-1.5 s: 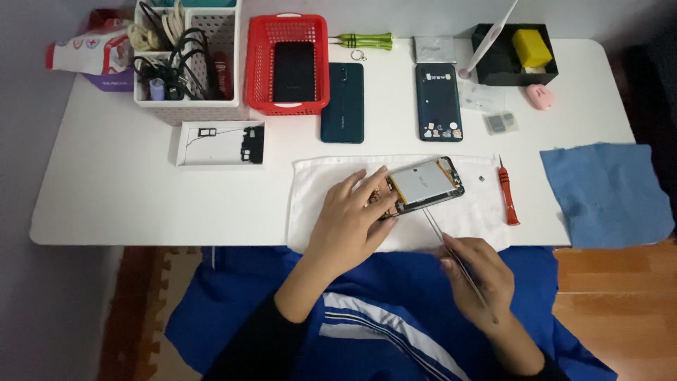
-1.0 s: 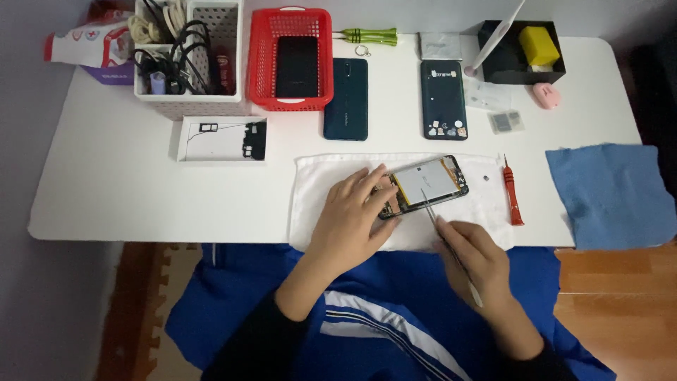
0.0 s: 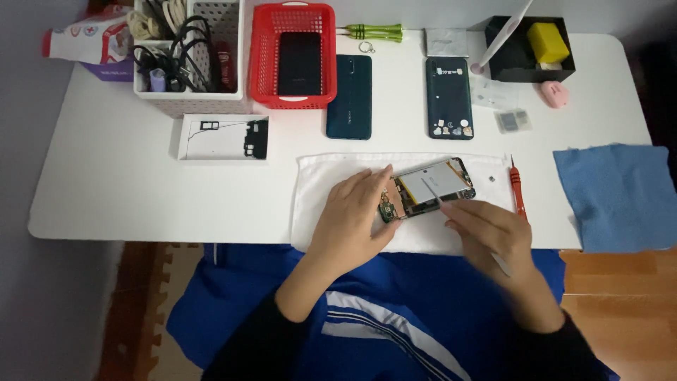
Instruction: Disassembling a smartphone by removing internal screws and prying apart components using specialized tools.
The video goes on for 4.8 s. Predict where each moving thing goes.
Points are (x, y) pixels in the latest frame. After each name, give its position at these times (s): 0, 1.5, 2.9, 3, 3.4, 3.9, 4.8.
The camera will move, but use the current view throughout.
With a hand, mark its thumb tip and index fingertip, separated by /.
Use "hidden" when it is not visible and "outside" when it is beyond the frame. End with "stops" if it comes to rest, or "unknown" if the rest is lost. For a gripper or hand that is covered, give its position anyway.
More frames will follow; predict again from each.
metal tweezers: (464, 225) (485, 231) (399, 141) (399, 141) (409, 145) (411, 141) (409, 168)
opened smartphone chassis: (425, 190) (417, 193) (408, 193) stops
silver phone battery with yellow edges: (433, 182) (469, 175) (397, 106) (396, 108) (392, 111) (405, 109) (398, 127)
left hand: (397, 225)/(391, 166) (378, 215)/(369, 154) (375, 221)/(366, 154) (373, 221)/(366, 154) (373, 223)/(365, 158) (374, 222)/(368, 158) (381, 224)/(368, 157)
right hand: (451, 221)/(443, 208) (469, 208)/(473, 207) (398, 136)/(397, 134) (398, 139)/(398, 138) (405, 138)/(404, 134) (411, 138)/(412, 132) (411, 168)/(403, 157)

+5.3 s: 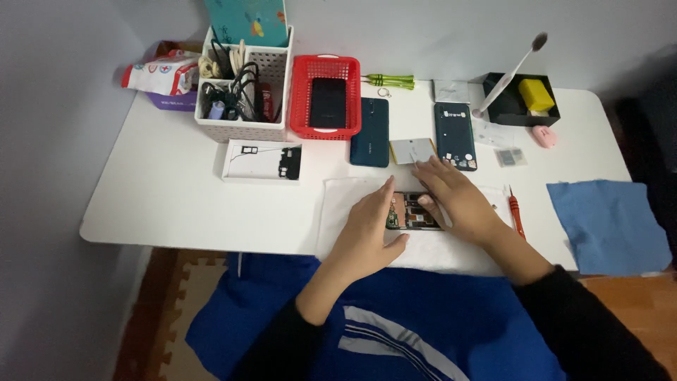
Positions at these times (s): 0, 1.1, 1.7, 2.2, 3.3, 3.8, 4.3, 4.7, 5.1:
metal tweezers: (435, 197) (520, 188) (542, 244) (532, 249) (337, 173) (301, 165) (549, 171) (468, 262) (464, 262)
tiny dark phone component: (494, 205) (494, 205) (494, 205) (495, 208) (299, 158) hidden hidden hidden hidden
left hand: (405, 237)/(393, 180) (413, 239)/(402, 180) (413, 242)/(403, 184) (413, 242)/(402, 184) (414, 234)/(403, 204) (415, 230)/(400, 220) (417, 239)/(394, 184) stops
right hand: (417, 196)/(413, 170) (511, 192)/(512, 196) (536, 244)/(542, 241) (525, 245)/(529, 242) (326, 172)/(318, 168) (293, 166)/(283, 162) (561, 177)/(549, 183) (468, 265)/(467, 258) (459, 263)/(456, 255)

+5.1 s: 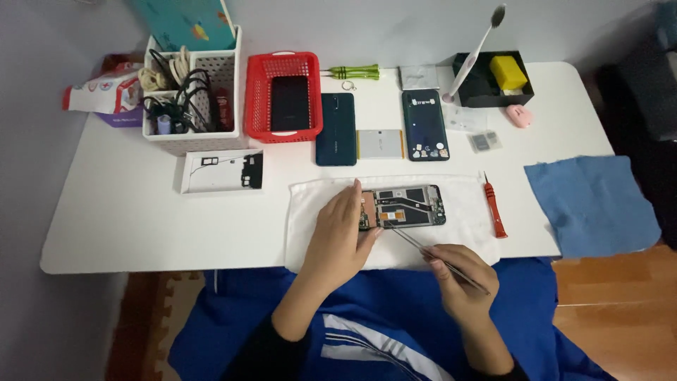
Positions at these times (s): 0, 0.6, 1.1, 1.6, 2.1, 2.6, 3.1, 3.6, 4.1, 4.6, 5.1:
metal tweezers: (438, 258) (427, 259) (443, 257) (460, 255) (432, 243) (427, 241) (424, 244) (414, 252) (418, 255) (417, 249) (416, 249)
left hand: (381, 230)/(360, 181) (381, 230)/(361, 183) (382, 230)/(361, 182) (382, 228)/(362, 182) (380, 229)/(361, 180) (380, 230)/(361, 180) (381, 230)/(362, 181) (382, 226)/(368, 195) stops
right hand: (433, 259)/(430, 251) (419, 261)/(421, 252) (439, 257)/(437, 252) (460, 256)/(459, 250) (419, 236)/(419, 230) (417, 235)/(417, 232) (414, 237)/(414, 236) (410, 244)/(404, 243) (414, 244)/(407, 243) (409, 239)/(411, 236) (410, 239)/(408, 238)

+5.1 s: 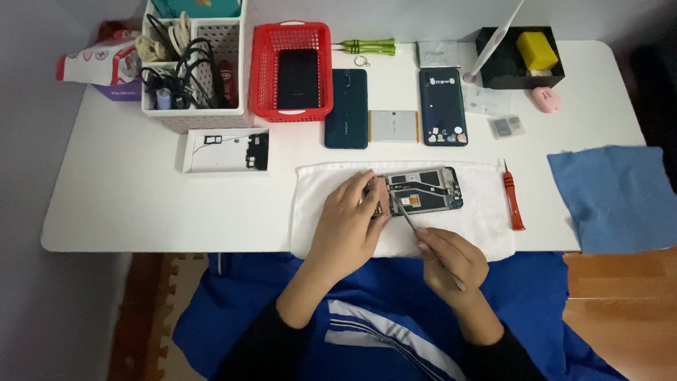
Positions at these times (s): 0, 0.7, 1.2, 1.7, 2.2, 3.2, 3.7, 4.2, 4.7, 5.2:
metal tweezers: (427, 242) (425, 241) (423, 238) (464, 260) (504, 246) (482, 248) (496, 246) (474, 248) (463, 247) (475, 248)
right hand: (421, 231)/(419, 230) (414, 232)/(413, 231) (416, 233)/(415, 232) (459, 257)/(458, 249) (494, 235)/(491, 232) (477, 233)/(477, 237) (485, 231)/(481, 231) (477, 246)/(467, 240) (465, 243)/(452, 241) (470, 238)/(469, 238)

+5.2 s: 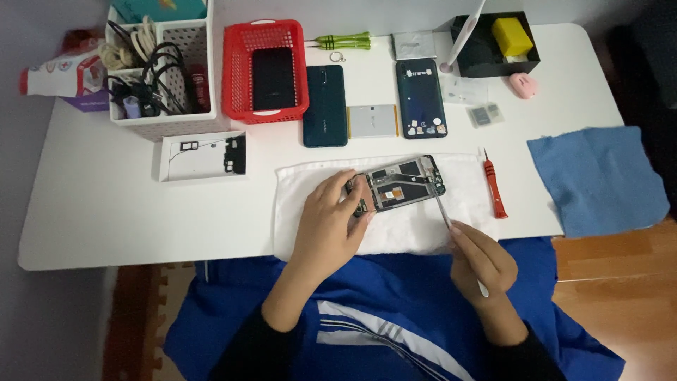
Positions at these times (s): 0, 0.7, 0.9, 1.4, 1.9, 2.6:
metal tweezers: (457, 239) (469, 240) (471, 236) (478, 225) (471, 208) (484, 217)
left hand: (369, 216)/(362, 183) (417, 236)/(424, 201) (439, 228)/(432, 192) (439, 227)/(435, 194) (438, 223)/(431, 180) (429, 226)/(431, 185)
right hand: (451, 229)/(450, 229) (459, 231)/(461, 225) (461, 226)/(463, 219) (462, 214)/(460, 205) (455, 197)/(453, 186) (464, 206)/(463, 196)

